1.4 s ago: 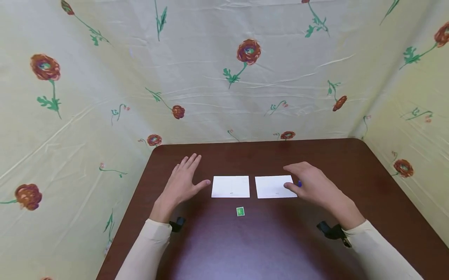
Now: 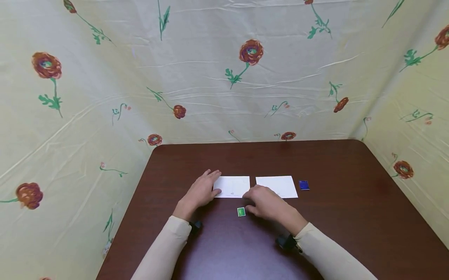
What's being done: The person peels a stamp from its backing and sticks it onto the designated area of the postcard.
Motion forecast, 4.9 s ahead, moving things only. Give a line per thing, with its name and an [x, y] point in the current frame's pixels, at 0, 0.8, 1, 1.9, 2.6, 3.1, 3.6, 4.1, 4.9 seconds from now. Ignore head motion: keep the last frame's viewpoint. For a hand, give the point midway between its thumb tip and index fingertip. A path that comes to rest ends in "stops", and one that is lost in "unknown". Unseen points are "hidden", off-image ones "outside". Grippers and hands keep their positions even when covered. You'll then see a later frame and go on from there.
green stamp: [241, 212] [241, 211] [240, 212] [239, 201] [239, 193] [238, 191] stops
left hand: [214, 181] [214, 185] [215, 185] [214, 185] [219, 180] [229, 190] [228, 190] [225, 188] [228, 191]
right hand: [239, 204] [236, 210] [236, 210] [236, 198] [235, 191] [235, 190] [234, 192] stops

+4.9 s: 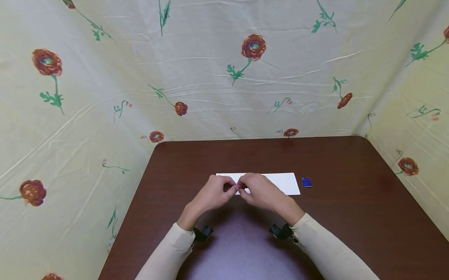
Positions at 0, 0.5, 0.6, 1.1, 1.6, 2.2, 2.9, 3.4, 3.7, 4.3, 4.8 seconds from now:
small white stamp backing paper: hidden hidden hidden hidden [240, 188] [246, 186] [245, 213] [246, 216] stops
right hand: [232, 189] [232, 190] [231, 191] [232, 191] [236, 190] [241, 187] [241, 211] [245, 212] [244, 208] [236, 193] [233, 193]

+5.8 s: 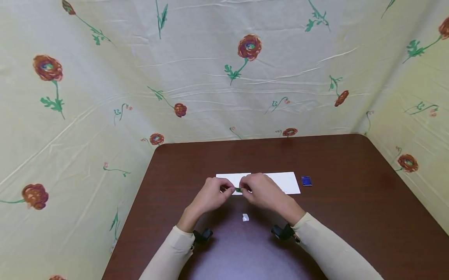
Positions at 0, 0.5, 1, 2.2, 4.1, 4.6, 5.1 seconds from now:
green stamp: [238, 190] [239, 186] [242, 172] [246, 171] [246, 177] stops
left hand: [227, 190] [228, 185] [231, 172] [235, 170] [235, 177] stops
right hand: [235, 191] [236, 185] [239, 172] [243, 170] [244, 177] stops

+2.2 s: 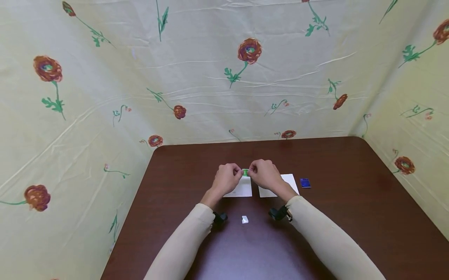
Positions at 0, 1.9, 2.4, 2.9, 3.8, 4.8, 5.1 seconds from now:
white postcard: [287, 182] [287, 182] [287, 182] [282, 182] [288, 186] [272, 181] [272, 181]

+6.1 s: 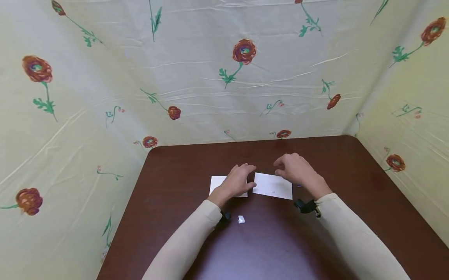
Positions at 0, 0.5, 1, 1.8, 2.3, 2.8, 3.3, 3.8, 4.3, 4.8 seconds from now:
blue stamp: [301, 182] [301, 182] [301, 182] [301, 183] [302, 185] [297, 189] [288, 190] [281, 189] [276, 192] [275, 194]
left hand: [249, 176] [253, 179] [254, 183] [254, 185] [254, 185] [254, 184] [253, 179] [260, 181] [266, 189] [265, 190]
right hand: [269, 169] [283, 170] [292, 176] [294, 180] [297, 182] [293, 187] [284, 188] [276, 188] [271, 190] [271, 193]

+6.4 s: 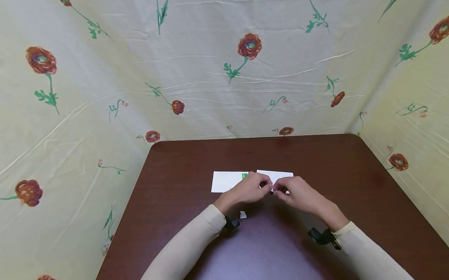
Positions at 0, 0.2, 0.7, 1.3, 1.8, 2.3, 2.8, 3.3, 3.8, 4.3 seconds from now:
small white stamp backing paper: hidden hidden [276, 187] [278, 188] [281, 193] [280, 208] [281, 210] [284, 207] stops
right hand: [267, 193] [266, 192] [271, 189] [275, 188] [280, 192] [278, 205] [277, 206] [278, 203] [276, 194] [268, 189]

